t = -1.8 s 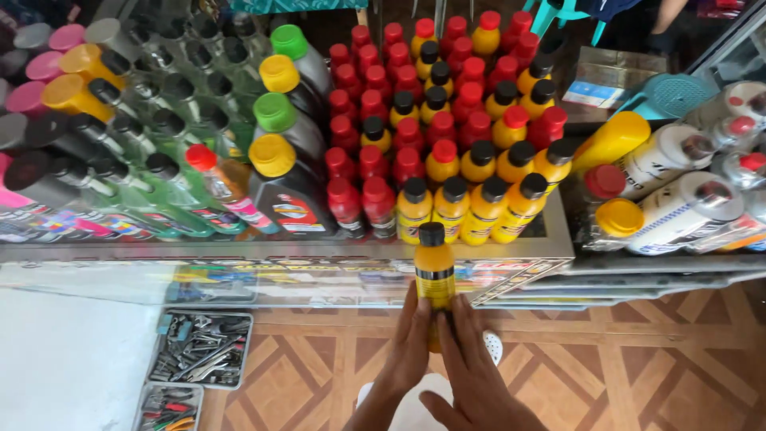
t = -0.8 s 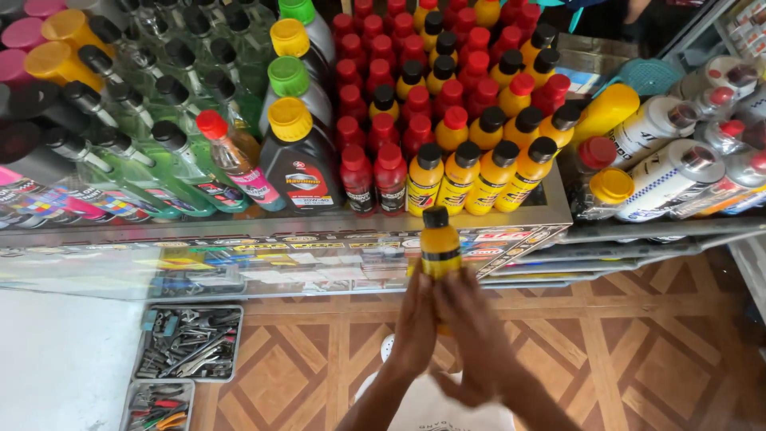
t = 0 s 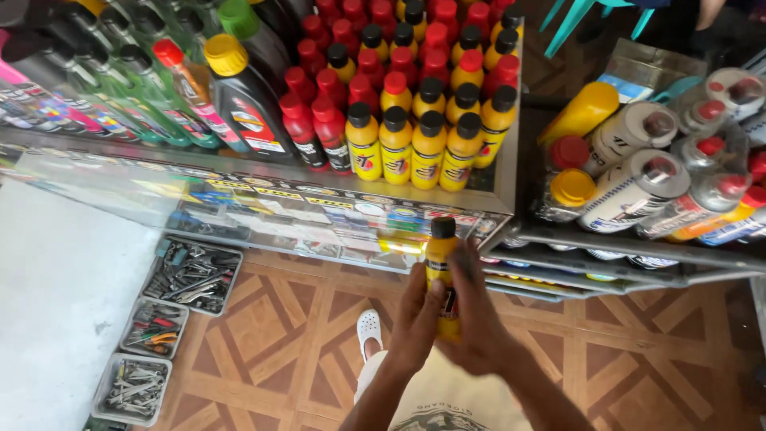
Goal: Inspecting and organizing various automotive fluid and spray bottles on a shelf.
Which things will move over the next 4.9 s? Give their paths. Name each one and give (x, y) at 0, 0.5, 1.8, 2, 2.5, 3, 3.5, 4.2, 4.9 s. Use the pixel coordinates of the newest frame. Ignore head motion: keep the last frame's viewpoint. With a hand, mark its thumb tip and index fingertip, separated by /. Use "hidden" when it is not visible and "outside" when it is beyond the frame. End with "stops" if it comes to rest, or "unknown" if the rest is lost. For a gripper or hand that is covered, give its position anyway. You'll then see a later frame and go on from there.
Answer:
yellow bottle with black cap: (444, 273) (496, 284) (421, 273) (418, 255) (428, 259) (432, 258) (426, 256) (405, 253) (450, 273)
small dark cloth: (462, 261) (527, 262) hidden hidden hidden hidden hidden (411, 293) hidden
left hand: (437, 284)/(448, 261) (484, 290)/(496, 271) (408, 281)/(422, 256) (394, 262)/(420, 251) (408, 257)/(430, 239) (414, 249)/(433, 233) (405, 250)/(429, 232) (406, 258)/(406, 237) (446, 272)/(459, 257)
right hand: (430, 336)/(446, 259) (488, 343)/(509, 265) (415, 302)/(425, 260) (401, 316)/(402, 271) (404, 323)/(422, 250) (410, 320)/(439, 241) (406, 323)/(424, 251) (397, 355)/(418, 280) (437, 306)/(472, 239)

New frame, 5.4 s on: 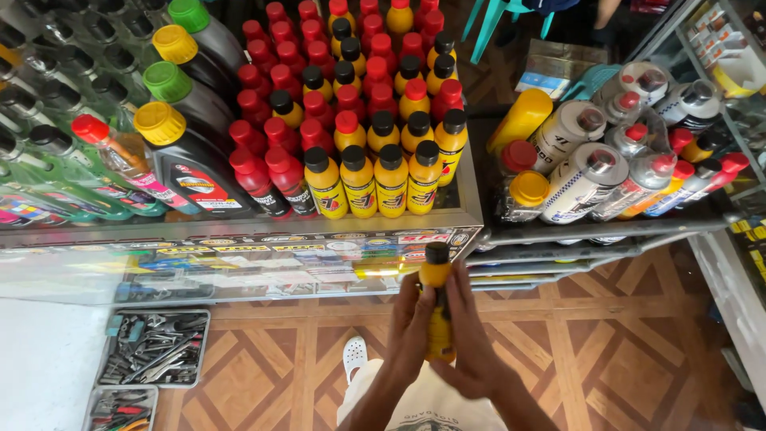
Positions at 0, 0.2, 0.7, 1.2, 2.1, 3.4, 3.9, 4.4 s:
yellow bottle with black cap: (437, 297) (431, 292) (416, 291) (443, 331) (418, 305) (498, 235) (480, 14) outside
small dark cloth: hidden hidden (423, 351) (440, 276) (442, 303) (555, 239) outside hidden
left hand: (429, 291)/(439, 283) (413, 292)/(432, 270) (437, 309)/(422, 266) (458, 350)/(460, 321) (443, 328)/(428, 282) (509, 269)/(506, 213) (483, 47)/outside outside
right hand: (424, 358)/(447, 272) (425, 339)/(435, 254) (448, 342)/(416, 332) (439, 315)/(436, 267) (441, 319)/(438, 272) (582, 252)/(555, 231) outside outside

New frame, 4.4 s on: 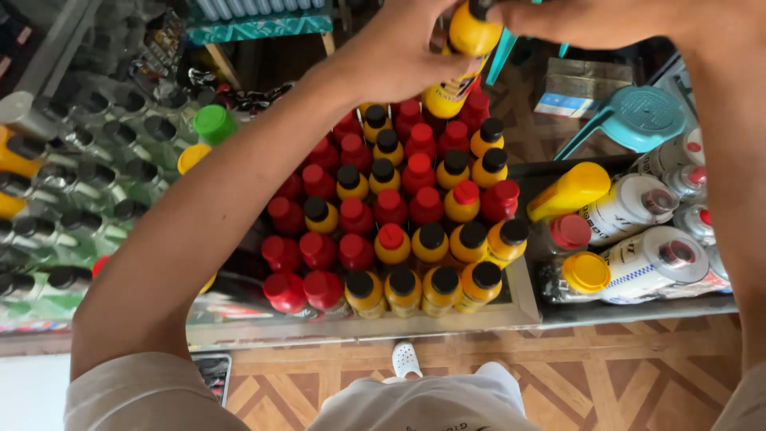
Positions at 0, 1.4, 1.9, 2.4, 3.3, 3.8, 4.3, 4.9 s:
yellow bottle with black cap: (461, 57) (453, 115) stops
yellow bottle with red cap: hidden (438, 91) (492, 146) (710, 370) outside outside (461, 427) outside
small dark cloth: hidden (450, 62) (535, 90) outside outside outside outside outside
left hand: (470, 70)/(481, 28) (421, 117)/(422, 76) (395, 96)/(405, 29) (647, 411)/(650, 310) outside outside/(496, 416) outside/(441, 387) outside/(462, 389)
right hand: (592, 41)/(580, 16) (444, 87)/(447, 62) unknown

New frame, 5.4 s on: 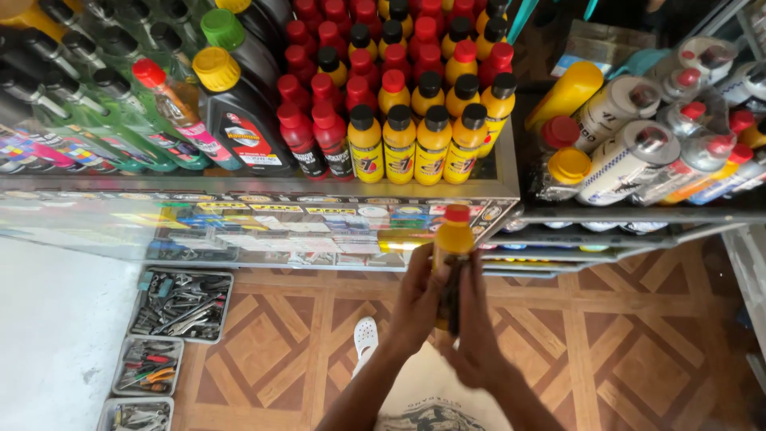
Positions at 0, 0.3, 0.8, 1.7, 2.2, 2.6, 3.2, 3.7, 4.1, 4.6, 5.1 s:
yellow bottle with red cap: (452, 257) (441, 256) (429, 260) (450, 280) (453, 280) (451, 274) (448, 270) (450, 269) (447, 272) (442, 269) (451, 267)
small dark cloth: (452, 299) (441, 289) (434, 300) (468, 272) (471, 268) (473, 258) (464, 264) (469, 258) (464, 287) (463, 285) (467, 277)
left hand: (444, 271)/(448, 243) (423, 262)/(425, 232) (418, 269)/(416, 239) (434, 280)/(452, 261) (441, 279)/(453, 249) (440, 278)/(444, 254) (438, 271)/(451, 255) (442, 271)/(452, 269) (446, 275)/(444, 248) (438, 265)/(442, 251) (452, 266)/(451, 248)
right hand: (442, 333)/(466, 264) (429, 323)/(450, 252) (420, 331)/(433, 258) (451, 308)/(468, 228) (456, 314)/(469, 227) (450, 309)/(471, 222) (450, 296)/(464, 215) (460, 297)/(468, 215) (452, 328)/(463, 245) (444, 321)/(459, 244) (452, 315)/(469, 229)

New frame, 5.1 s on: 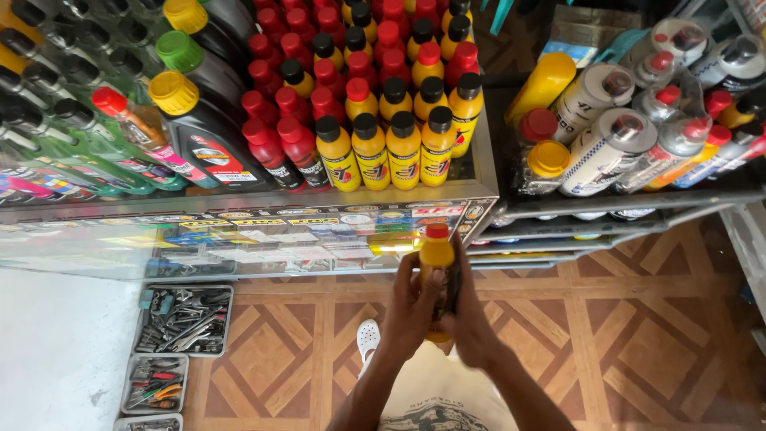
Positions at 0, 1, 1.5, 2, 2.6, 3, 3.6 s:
yellow bottle with red cap: (437, 275) (446, 281) (415, 271) (427, 301) (432, 321) (434, 322) (461, 267)
small dark cloth: (454, 285) (465, 287) (454, 286) (474, 284) (458, 300) (445, 312) (493, 270)
left hand: (437, 275)/(437, 256) (446, 271)/(449, 262) (435, 271)/(417, 249) (446, 311)/(442, 281) (439, 339)/(432, 301) (454, 340)/(434, 294) (484, 290)/(464, 245)
right hand: (440, 324)/(454, 236) (456, 317)/(463, 237) (442, 313)/(438, 273) (480, 295)/(461, 271) (422, 347)/(431, 289) (437, 287)/(422, 285) (497, 288)/(487, 240)

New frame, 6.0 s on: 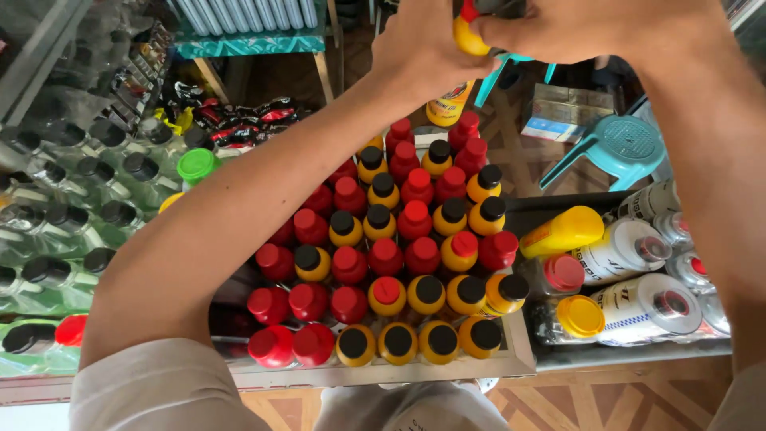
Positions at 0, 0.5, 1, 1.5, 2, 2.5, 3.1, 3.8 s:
yellow bottle with red cap: (457, 72) (431, 110) (427, 125) (441, 130) stops
yellow bottle with black cap: (505, 295) (505, 295) (505, 295) (505, 295) (531, 306) outside outside outside
small dark cloth: hidden (447, 80) (442, 109) (519, 117) (569, 316) (680, 420) outside outside
left hand: (491, 65)/(459, 6) (421, 118)/(412, 90) (417, 121)/(405, 110) (409, 135)/(409, 103) (569, 407)/(597, 401) outside outside outside

